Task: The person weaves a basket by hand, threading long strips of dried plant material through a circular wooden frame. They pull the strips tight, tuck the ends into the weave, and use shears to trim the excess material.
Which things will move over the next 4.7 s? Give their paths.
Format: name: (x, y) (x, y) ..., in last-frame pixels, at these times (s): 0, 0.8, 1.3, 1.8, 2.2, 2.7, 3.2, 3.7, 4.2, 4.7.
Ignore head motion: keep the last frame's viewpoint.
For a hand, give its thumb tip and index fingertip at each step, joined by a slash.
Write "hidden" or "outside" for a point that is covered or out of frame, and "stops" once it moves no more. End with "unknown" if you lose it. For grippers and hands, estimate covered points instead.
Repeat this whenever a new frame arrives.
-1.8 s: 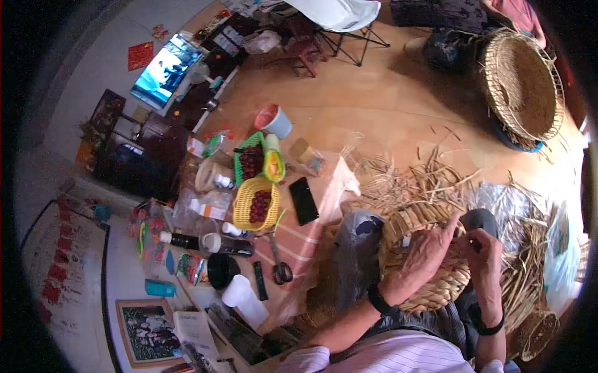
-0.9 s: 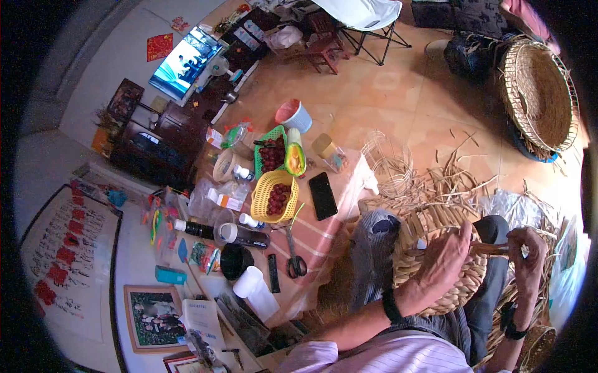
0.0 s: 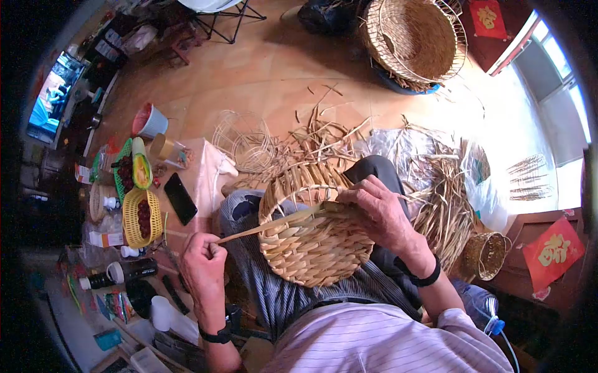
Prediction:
small round woven basket: (315, 225) (335, 214) (313, 227) (314, 223) (313, 223) (308, 225) (307, 230) (307, 229) (306, 228) (312, 227)
long tapered dried plant strip: (290, 219) (285, 230) (315, 210) (316, 205) (306, 203) (275, 227) (272, 250) (290, 215) (285, 212) (281, 222)
left hand: (213, 247)/(212, 240) (194, 271)/(194, 263) (285, 224)/(292, 201) (292, 213)/(297, 176) (287, 212)/(288, 198) (212, 256)/(218, 249) (255, 256)/(258, 248) (277, 226)/(265, 208) (276, 226)/(259, 201) (274, 229)/(266, 206)
right hand: (352, 223)/(346, 198) (254, 269)/(248, 253) (339, 219)/(343, 211) (328, 212)/(335, 206) (316, 206)/(319, 197) (318, 216)/(312, 202) (282, 265)/(281, 254) (308, 215)/(310, 208) (298, 218)/(298, 209) (287, 227)/(285, 216)

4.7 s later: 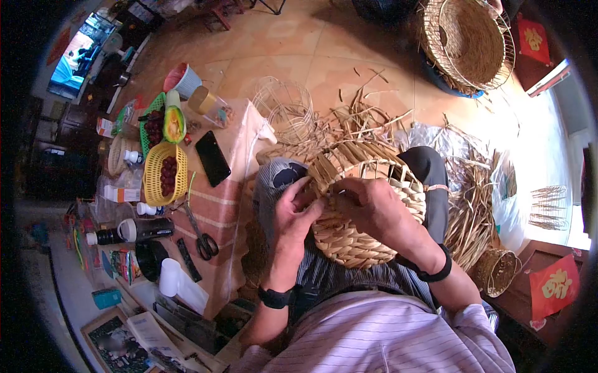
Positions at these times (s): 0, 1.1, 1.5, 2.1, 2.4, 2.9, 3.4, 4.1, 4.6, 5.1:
small round woven basket: (365, 205) (370, 205) (367, 205) (373, 201) (373, 202) (372, 203) (359, 205) (358, 203) (355, 201) (350, 200)
long tapered dried plant strip: (333, 195) (336, 195) (333, 190) (315, 203) (315, 204) (344, 194) (353, 192) (358, 189) (360, 189) (350, 190)
left hand: (325, 201)/(316, 177) (322, 203)/(324, 194) (314, 206)/(319, 190) (257, 227)/(262, 217) (257, 220)/(260, 212) (261, 215)/(265, 207) (308, 200)/(308, 191) (329, 192)/(322, 188) (334, 192)/(323, 188) (308, 199)/(309, 192)
right hand: (340, 201)/(338, 190) (336, 201)/(336, 204) (347, 208)/(353, 198) (363, 195)/(360, 175) (362, 214)/(354, 193) (405, 202)/(401, 188) (403, 194)/(397, 183) (403, 196)/(397, 181) (401, 193)/(396, 180) (405, 185)/(398, 178)

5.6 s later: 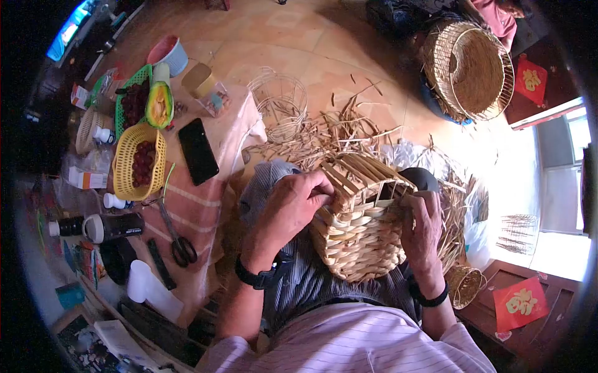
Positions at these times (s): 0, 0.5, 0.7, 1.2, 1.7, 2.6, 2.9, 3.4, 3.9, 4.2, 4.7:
small round woven basket: (360, 218) (367, 219) (370, 221) (378, 222) (389, 222) (381, 222) (384, 222) (383, 225) (380, 225) (376, 224) (371, 224)
long tapered dried plant strip: (366, 208) (369, 204) (370, 205) (372, 209) (362, 211) (370, 210) (365, 211) (346, 222) (351, 212) (341, 219) (334, 217)
left hand: (327, 198)/(327, 192) (322, 191)/(323, 186) (321, 190)/(319, 186) (326, 208)/(325, 202) (342, 221)/(330, 203) (337, 217)/(327, 195) (339, 221)/(330, 196) (342, 230)/(335, 199) (337, 232)/(336, 199) (327, 234)/(337, 202) (324, 230)/(334, 199)
right hand: (408, 215)/(406, 199) (409, 213)/(408, 201) (409, 216)/(409, 204) (408, 220)/(411, 205) (380, 234)/(376, 212) (362, 248)/(359, 232) (369, 243)/(366, 229) (353, 234)/(356, 220) (355, 234)/(359, 217) (351, 239)/(349, 224) (346, 232)/(348, 225)

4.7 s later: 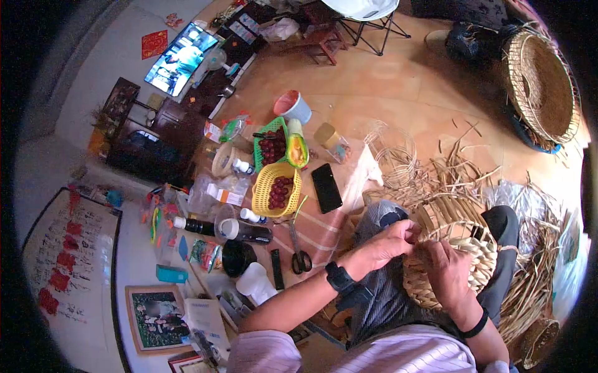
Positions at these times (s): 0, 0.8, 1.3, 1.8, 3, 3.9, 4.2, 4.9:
long tapered dried plant strip: (420, 243) (424, 240) (423, 245) (428, 247) (421, 243) (427, 252) (429, 251) (442, 248)
left hand: (412, 254)/(424, 231) (414, 250)/(423, 227) (416, 253)/(428, 233) (417, 254)/(423, 232) (420, 247)/(417, 230) (421, 255)/(414, 239) (423, 255)/(415, 240) (421, 246)/(417, 232)
right hand: (428, 256)/(429, 249) (434, 251)/(431, 237) (432, 259)/(430, 244) (434, 253)/(435, 240) (434, 248)/(429, 235) (434, 264)/(439, 257) (436, 265)/(438, 252) (452, 261)/(457, 253)

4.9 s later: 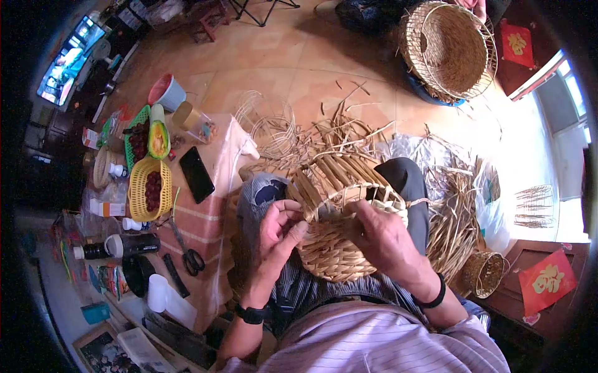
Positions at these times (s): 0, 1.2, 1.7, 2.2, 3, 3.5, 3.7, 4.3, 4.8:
small round woven basket: (347, 216) (352, 219) (356, 216) (360, 215) (369, 218) (355, 219) (356, 218) (356, 219) (361, 217)
long tapered dried plant strip: (335, 218) (314, 209) (310, 209) (312, 202) hidden hidden hidden hidden (290, 202)
left hand: (307, 221)/(299, 205) (322, 208)/(301, 197) (308, 214)/(304, 195) (320, 226)/(314, 198) (332, 219)/(323, 185) (301, 217)/(299, 197) (306, 217)/(302, 199) (305, 209)/(301, 196) (296, 217)/(293, 203)
right hand: (350, 229)/(354, 220) (340, 222)/(335, 207) (344, 227)/(337, 206) (336, 222)/(338, 209) (341, 216)/(343, 203) (331, 215)/(336, 210) (331, 218)/(336, 216) (332, 218)/(339, 217) (345, 218)/(345, 205)

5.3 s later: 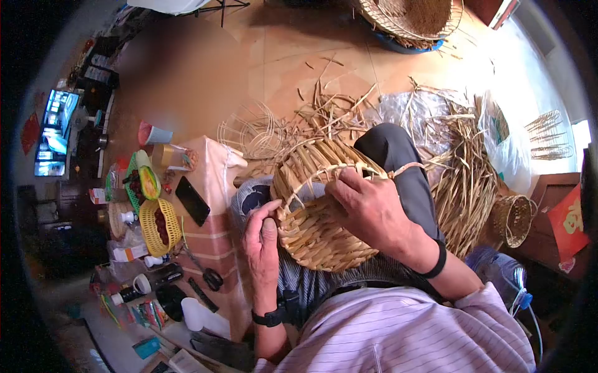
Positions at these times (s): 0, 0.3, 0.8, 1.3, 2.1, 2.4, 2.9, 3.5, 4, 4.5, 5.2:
small round woven basket: (330, 205) (329, 206) (348, 200) (324, 207) (327, 205) (327, 206) (329, 206) (330, 204) (331, 204) (330, 205) (353, 204)
long tapered dried plant strip: (308, 205) (300, 208) (319, 199) stops
thin dried plant strip: hidden hidden hidden (444, 182) (452, 176) (470, 174) (486, 157) (498, 142) (498, 142) (498, 142) hidden
wide pale dried plant strip: hidden hidden hidden hidden hidden hidden hidden (455, 191) (456, 193) (446, 185) (438, 173)
left hand: (272, 216)/(276, 203) (301, 223)/(276, 204) (267, 218)/(260, 204) (232, 215)/(228, 209) (234, 210)/(231, 205) (236, 213)/(233, 209) (236, 211)/(234, 208) (241, 209)/(239, 207) (240, 209)/(239, 207) (242, 210)/(242, 208) (227, 223)/(231, 215)
right hand: (338, 207)/(334, 192) (327, 208)/(317, 192) (394, 189)/(395, 178) (426, 200)/(426, 198) (435, 195)/(437, 194) (461, 196)/(458, 193) (473, 195)/(471, 191) (443, 210)/(443, 199) (448, 204)/(450, 200) (440, 191)/(438, 186) (446, 179)/(448, 172)

